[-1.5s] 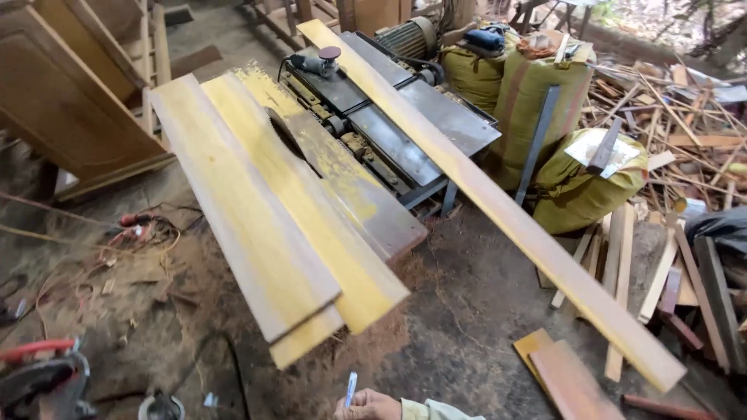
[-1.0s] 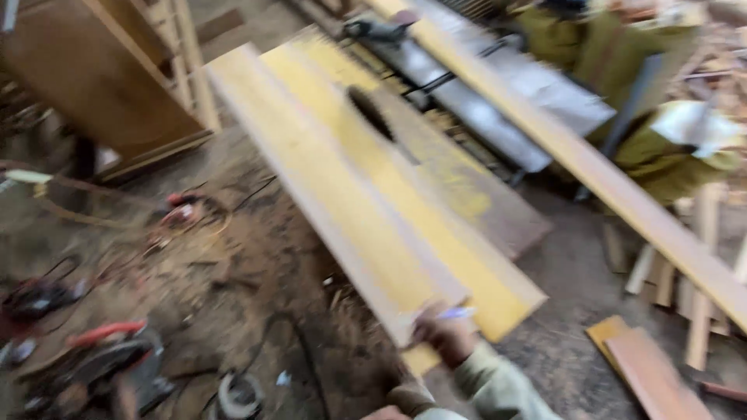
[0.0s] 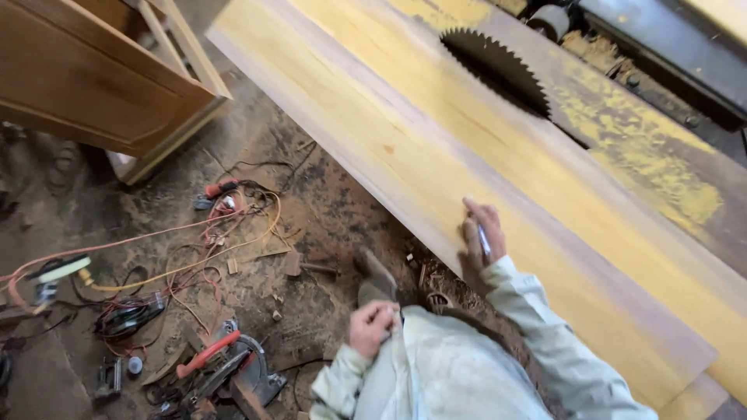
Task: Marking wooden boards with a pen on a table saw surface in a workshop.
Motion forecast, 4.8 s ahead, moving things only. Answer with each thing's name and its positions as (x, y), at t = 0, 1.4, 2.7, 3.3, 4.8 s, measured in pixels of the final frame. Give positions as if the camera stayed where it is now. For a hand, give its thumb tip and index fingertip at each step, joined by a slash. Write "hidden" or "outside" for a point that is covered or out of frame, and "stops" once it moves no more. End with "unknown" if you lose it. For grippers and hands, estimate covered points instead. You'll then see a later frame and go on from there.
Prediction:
white and blue pen: (483, 241) (399, 227) (411, 330) (373, 411) (394, 203)
wide yellow board with small brown knot: (423, 184) (409, 182) (382, 196) (343, 260) (378, 248)
left hand: (390, 308)/(398, 308) (317, 151)/(311, 165) (228, 20)/(218, 22) (196, 81)/(189, 99) (215, 46)/(185, 63)
right hand: (467, 220)/(459, 204) (397, 223)/(399, 207) (443, 299)/(427, 321) (402, 384)/(409, 379) (391, 181)/(391, 182)

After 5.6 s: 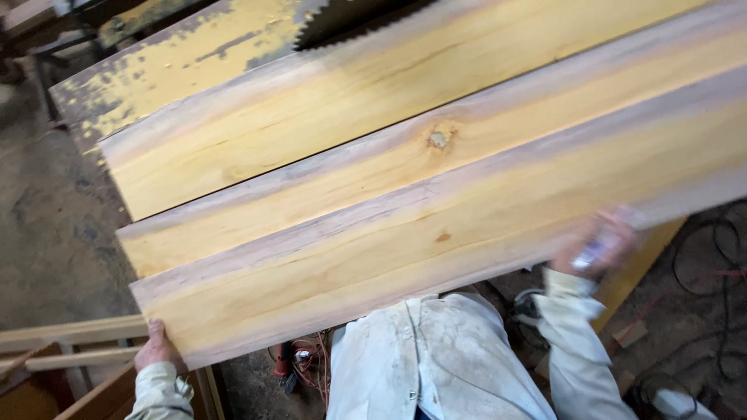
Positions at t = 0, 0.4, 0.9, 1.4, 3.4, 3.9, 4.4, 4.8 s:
white and blue pen: (593, 251) (635, 231) (609, 121) (509, 204) (423, 211) (520, 254) (522, 248) (520, 236)
wide yellow board with small brown knot: (453, 231) (448, 200) (411, 90) (420, 89) stops
narrow yellow board with large knot: (444, 146) (444, 146) (444, 146) (476, 170) (490, 129) (472, 178) (480, 179) (448, 145)
left hand: (152, 316)/(156, 352) (151, 313)/(147, 310) (103, 201)/(107, 233) (327, 225)/(335, 210) (291, 212)/(272, 224) (338, 270)/(357, 257) (342, 258)/(363, 237) (280, 183)/(273, 185)
right hand: (599, 219)/(603, 218) (604, 189)/(593, 174) (592, 79)/(604, 99) (480, 180)/(486, 190) (420, 195)/(429, 192) (501, 227)/(490, 229) (517, 223)/(499, 224) (478, 208)/(491, 203)

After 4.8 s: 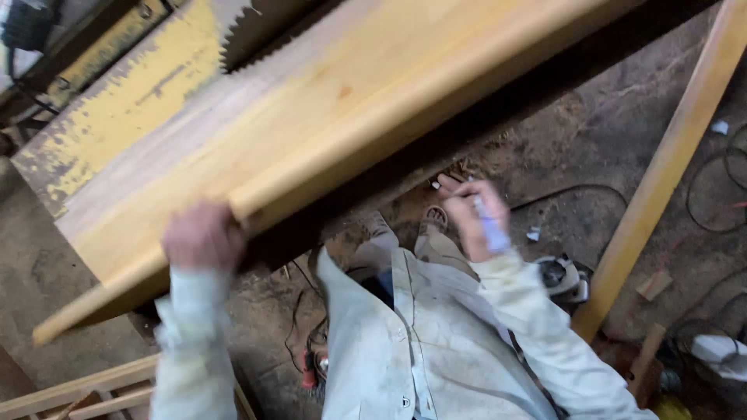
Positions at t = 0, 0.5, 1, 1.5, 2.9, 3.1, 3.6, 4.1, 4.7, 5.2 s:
white and blue pen: (488, 224) (433, 228) (432, 164) (461, 167) (587, 203) (555, 197) (561, 194) (559, 194) (570, 192) (572, 193)
narrow yellow board with large knot: (379, 152) (377, 99) (380, 94) (350, 102) (418, 189) (419, 196) (430, 197) (420, 191) (431, 189) (424, 190)
left hand: (238, 214)/(231, 217) (250, 150)/(226, 142) (241, 135)/(239, 145) (241, 120)/(239, 141) (315, 285)/(316, 297) (323, 280)/(335, 285) (432, 210)/(413, 178) (394, 267)/(383, 256) (319, 292)/(306, 268) (323, 291)/(303, 271)
right hand: (441, 203)/(454, 194) (415, 219)/(421, 215) (414, 153)/(423, 152) (451, 146)/(461, 145) (539, 163)/(544, 152) (517, 167)/(517, 160) (525, 163)/(526, 168) (521, 155)/(517, 157) (532, 159)/(520, 156) (533, 161)/(523, 160)

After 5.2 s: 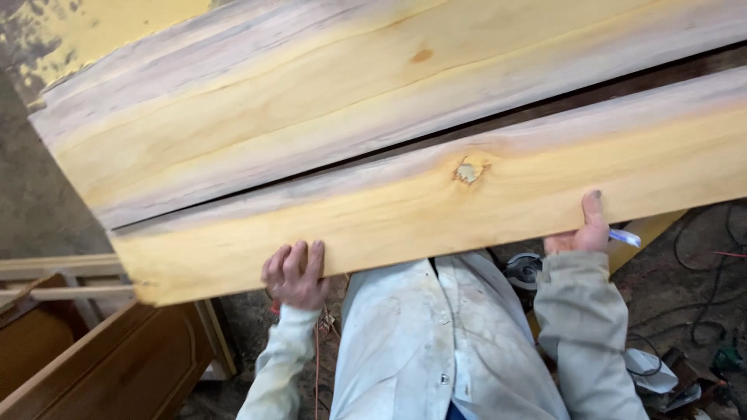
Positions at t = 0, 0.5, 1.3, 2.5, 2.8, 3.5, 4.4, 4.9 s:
white and blue pen: (623, 237) (590, 242) (555, 278) (523, 286) (527, 269) (539, 265) (556, 270) (565, 276)
narrow yellow board with large knot: (472, 191) (504, 182) (474, 190) (447, 206) (455, 213) (459, 211) (471, 214) (478, 220)
left hand: (335, 269)/(317, 242) (287, 243)/(256, 252) (269, 223)/(265, 238) unknown
right hand: (596, 191)/(581, 183) (567, 193)/(537, 173) (501, 259)/(498, 220) (471, 268)/(473, 241) (476, 250)/(473, 216) (488, 249)/(481, 216) (500, 255)/(488, 227) (505, 263)/(507, 230)

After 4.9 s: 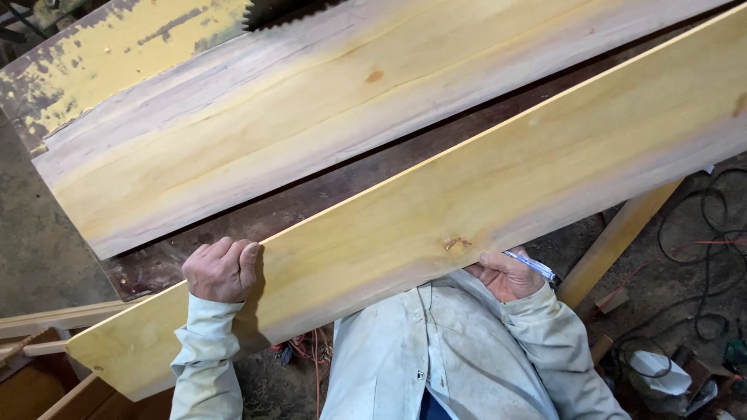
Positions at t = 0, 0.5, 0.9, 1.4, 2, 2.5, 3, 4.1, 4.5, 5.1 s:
white and blue pen: (531, 264) (538, 262) outside outside outside (721, 144) (569, 197) (476, 139) (553, 194) (597, 210)
narrow yellow board with large knot: (444, 218) (446, 213) (598, 139) (682, 117) (400, 361) (527, 139) (479, 111) (477, 115) (479, 115) (470, 160)
left hand: (252, 250)/(251, 250) (264, 244)/(257, 250) (297, 286)/(309, 249) (338, 354)/(364, 296) (323, 392)/(350, 305) (269, 273)/(273, 229) (235, 219)/(238, 204) (235, 223)/(232, 211) (238, 273)/(204, 263) (221, 287)/(234, 301)
right hand: (476, 258)/(475, 228) (484, 243)/(482, 228) (661, 117)/(646, 95) outside unknown

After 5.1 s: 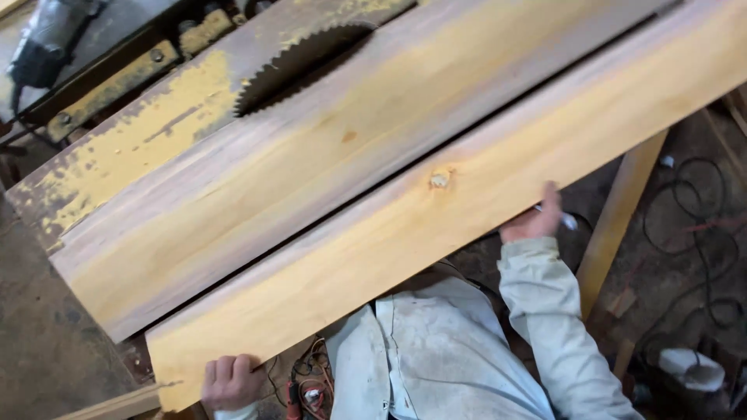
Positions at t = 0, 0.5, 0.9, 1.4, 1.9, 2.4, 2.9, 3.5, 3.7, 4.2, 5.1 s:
white and blue pen: (566, 219) (530, 197) (526, 212) (533, 230) (537, 243) (412, 169) (371, 94) (372, 93) (371, 93) (385, 92) (491, 233)
left hand: (237, 355)/(252, 366) (252, 325)/(257, 318) (294, 289)/(273, 273) (288, 150)/(248, 122) (276, 142)/(248, 129) (276, 138)/(250, 124) (274, 138)/(251, 127) (273, 136)/(250, 127) (272, 136)/(249, 126) (271, 133)/(248, 124) (262, 125)/(249, 119)
right hand: (550, 184)/(533, 167) (508, 168)/(499, 172) (511, 181)/(502, 204) (502, 203)/(508, 204) (530, 212)/(532, 206) (382, 149)/(382, 150) (348, 85)/(347, 80) (350, 84)/(347, 84) (349, 84)/(345, 85) (365, 86)/(361, 86) (470, 219)/(470, 221)

